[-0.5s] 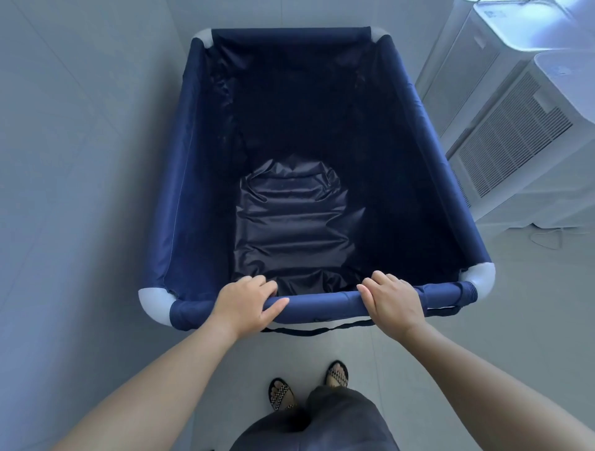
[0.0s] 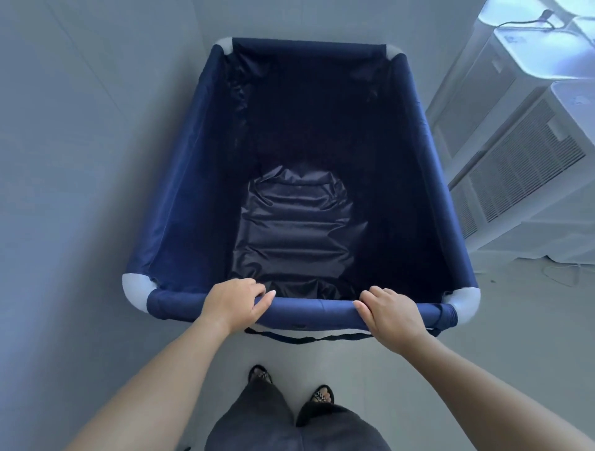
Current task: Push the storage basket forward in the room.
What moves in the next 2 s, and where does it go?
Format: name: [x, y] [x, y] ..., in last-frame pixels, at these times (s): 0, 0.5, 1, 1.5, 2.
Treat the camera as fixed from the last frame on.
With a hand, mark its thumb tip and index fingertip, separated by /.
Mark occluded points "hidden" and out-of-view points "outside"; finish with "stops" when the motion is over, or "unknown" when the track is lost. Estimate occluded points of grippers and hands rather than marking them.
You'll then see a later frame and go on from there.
navy fabric storage basket: [305, 186] [312, 187] [313, 189] [313, 191] [311, 207]
left hand: [270, 290]/[255, 302] [269, 288]/[253, 304] [267, 289]/[254, 306] [266, 289]/[252, 307] [273, 299]/[263, 290]
right hand: [356, 300]/[368, 309] [359, 307]/[374, 313] [359, 306]/[374, 314] [355, 301]/[369, 309] [354, 299]/[364, 295]

